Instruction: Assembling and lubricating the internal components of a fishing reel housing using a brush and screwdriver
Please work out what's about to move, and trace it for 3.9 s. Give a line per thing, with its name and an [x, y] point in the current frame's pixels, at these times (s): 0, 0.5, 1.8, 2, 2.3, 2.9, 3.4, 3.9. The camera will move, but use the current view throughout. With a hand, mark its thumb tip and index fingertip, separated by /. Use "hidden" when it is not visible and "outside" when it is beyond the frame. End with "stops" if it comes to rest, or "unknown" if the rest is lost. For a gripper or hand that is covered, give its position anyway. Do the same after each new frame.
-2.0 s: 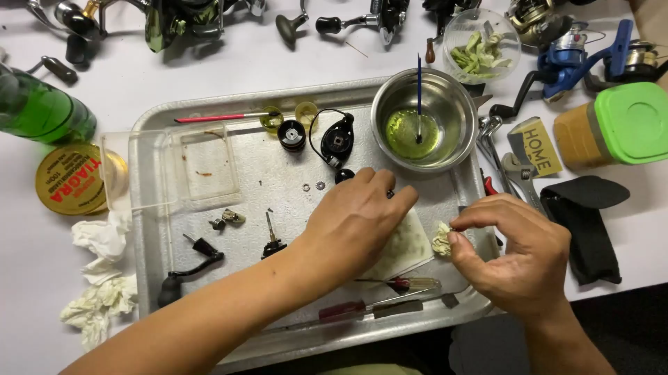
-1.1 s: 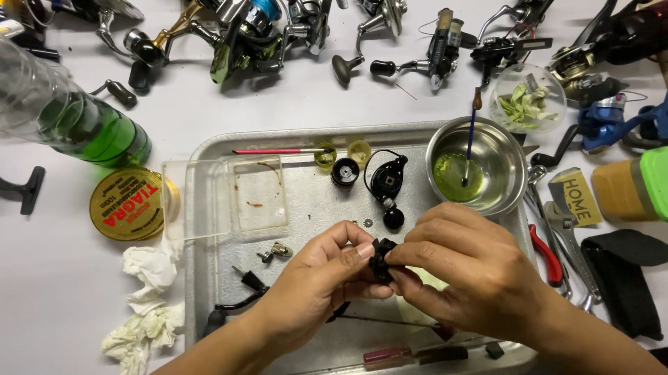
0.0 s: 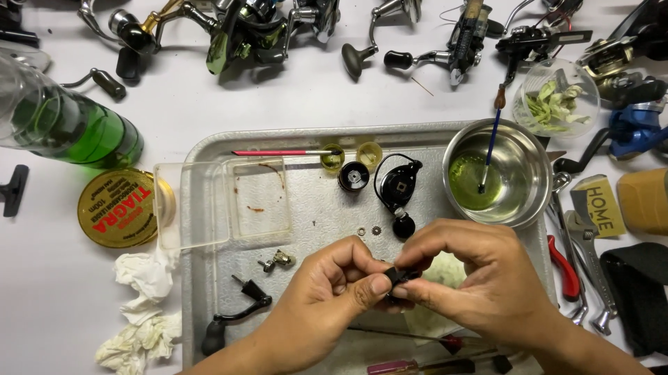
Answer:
black reel side cover: [398, 281] [388, 276] [381, 263] [378, 258] [381, 264] [385, 272] [399, 289] [402, 303]
left hand: [387, 282]/[382, 286] [369, 261]/[382, 262] [360, 259]/[360, 259] [361, 256]/[362, 258] [362, 257]/[361, 264] [363, 253]/[373, 263] [376, 270]/[379, 280] [393, 303]/[386, 284]
right hand: [395, 287]/[398, 265] [405, 277]/[405, 253] [437, 270]/[384, 266] [430, 277]/[384, 262] [420, 274]/[407, 252] [406, 274]/[403, 257] [415, 279]/[420, 277] [418, 278]/[404, 253]

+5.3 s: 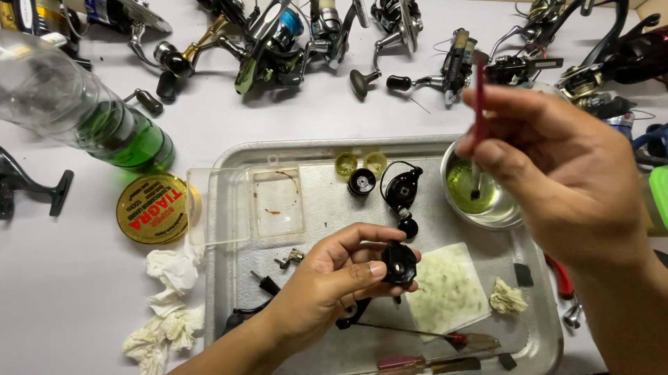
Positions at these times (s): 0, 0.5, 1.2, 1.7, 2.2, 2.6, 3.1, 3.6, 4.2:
pink-handled brush: [478, 120] [532, 260] [497, 267] [498, 271] [498, 276] [496, 276] [496, 263] [490, 254] [498, 268]
right hand: [484, 153]/[474, 97] [490, 262]/[520, 251] [464, 267]/[490, 258] [467, 273]/[498, 260] [466, 275]/[493, 265] [463, 277]/[487, 266] [465, 268]/[484, 255] [472, 269]/[474, 253] [467, 271]/[473, 261]

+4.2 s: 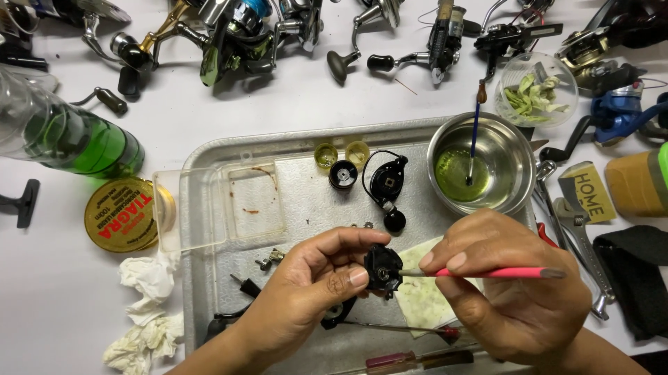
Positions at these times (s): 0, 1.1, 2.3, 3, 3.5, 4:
black reel side cover: [383, 269] [385, 272] [386, 274] [391, 277] [401, 339] [392, 322]
pink-handled brush: [478, 273] [483, 287] [476, 291] [580, 187] [255, 160] [263, 155]
left hand: [367, 272]/[387, 239] [368, 274]/[390, 241] [369, 275]/[391, 243] [376, 282]/[396, 246] [385, 349]/[410, 304] [378, 327]/[396, 297]
right hand: [446, 276]/[451, 265] [445, 290]/[456, 280] [438, 293]/[448, 285] [541, 209]/[558, 165] [273, 171]/[259, 158] [274, 166]/[271, 150]

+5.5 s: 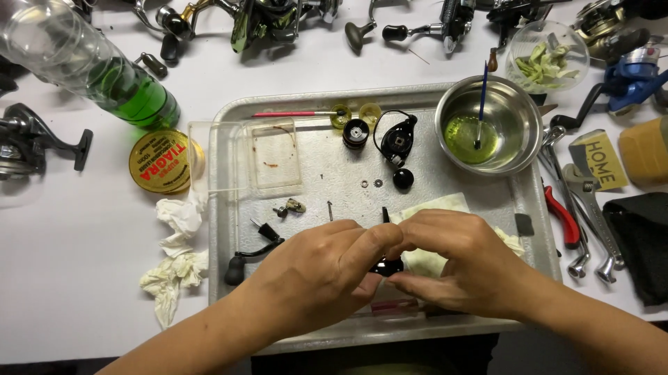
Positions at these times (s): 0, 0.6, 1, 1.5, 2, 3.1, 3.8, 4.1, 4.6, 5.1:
black reel side cover: [388, 265] [439, 250] [454, 256] [397, 195] [376, 185] [369, 190] [373, 195] [376, 195] [400, 167] [405, 157]
black reel body with shaft: hidden [341, 252] [346, 247] [366, 178] [365, 184] [366, 188] [372, 193] [375, 192] [400, 163] [405, 153]
left hand: [368, 270]/[394, 239] [321, 245]/[338, 235] [329, 261]/[323, 241] [362, 204]/[353, 171] [360, 200]/[352, 170] [371, 198]/[359, 175] [375, 200]/[357, 180] [376, 209]/[359, 179] [291, 172]/[288, 158] [264, 155]/[295, 190]
right hand: [387, 278]/[386, 252] [438, 276]/[430, 234] [456, 284]/[444, 238] [391, 217]/[399, 179] [372, 207]/[376, 172] [375, 203]/[374, 176] [389, 201]/[381, 186] [393, 201]/[384, 185] [418, 177]/[417, 157] [424, 161]/[424, 146]

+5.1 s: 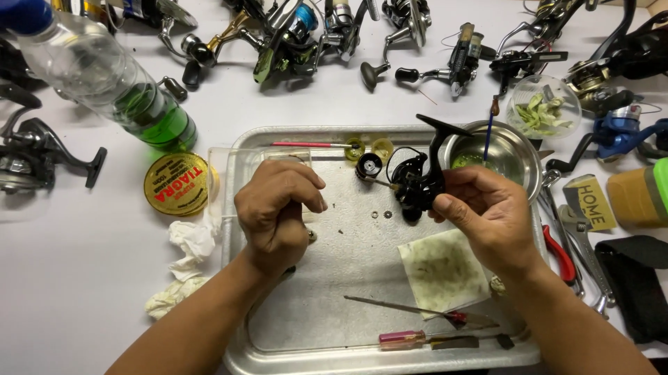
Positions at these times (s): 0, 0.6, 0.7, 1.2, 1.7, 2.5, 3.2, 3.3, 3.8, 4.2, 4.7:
black reel side cover: [420, 193] [432, 181] [433, 180] [429, 183] [396, 240] [262, 253] [290, 260] [299, 264] [342, 277] stops
black reel body with shaft: [420, 189] [432, 177] [433, 176] [429, 178] [395, 235] [260, 249] [289, 255] [298, 259] [339, 272] stops
tiny dark screw: [340, 231] [340, 231] [340, 231] [340, 231] [340, 231] [340, 231] [351, 251] [353, 254] [363, 272] stops
left hand: [293, 187]/[320, 222] [244, 190]/[302, 211] [266, 177]/[303, 205] [319, 178]/[311, 133] [406, 267]/[396, 230] [261, 266]/[260, 238] [292, 269]/[290, 260] [295, 271]/[304, 252] [333, 288]/[349, 263] [334, 295]/[345, 272] [341, 302]/[331, 280]
right hand: [438, 198]/[437, 183] [453, 186]/[453, 175] [453, 185]/[454, 172] [450, 189]/[448, 176] [414, 250]/[412, 228] [353, 225]/[356, 218] [347, 236]/[352, 234] [358, 249]/[359, 245] [369, 271]/[363, 268] [366, 273]/[361, 270] [366, 267]/[365, 265]

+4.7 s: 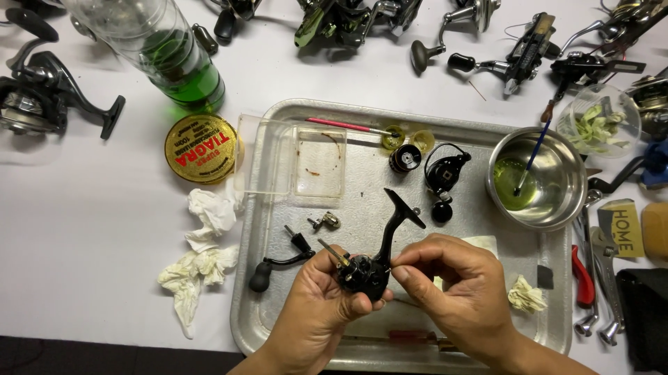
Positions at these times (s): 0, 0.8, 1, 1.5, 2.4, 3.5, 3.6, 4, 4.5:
black reel side cover: [368, 278] [368, 277] [368, 276] [369, 279] [367, 278] [366, 286] [365, 287] [363, 289] [312, 279]
black reel body with shaft: [365, 273] [365, 273] [365, 272] [365, 274] [364, 272] [362, 281] [363, 281] [361, 284] [310, 274]
left hand: [369, 302]/[355, 275] [373, 302]/[356, 273] [372, 302]/[358, 272] [370, 304]/[353, 276] [368, 302]/[364, 274] [365, 317]/[353, 276] [366, 318]/[352, 275] [356, 319]/[349, 280] [318, 309]/[298, 270]
right hand: [396, 268]/[394, 265] [394, 270]/[393, 269] [394, 268]/[394, 269] [395, 272]/[393, 272] [392, 272]/[390, 269] [388, 279]/[388, 273] [390, 283]/[386, 273] [390, 289]/[385, 273] [508, 272]/[503, 258]

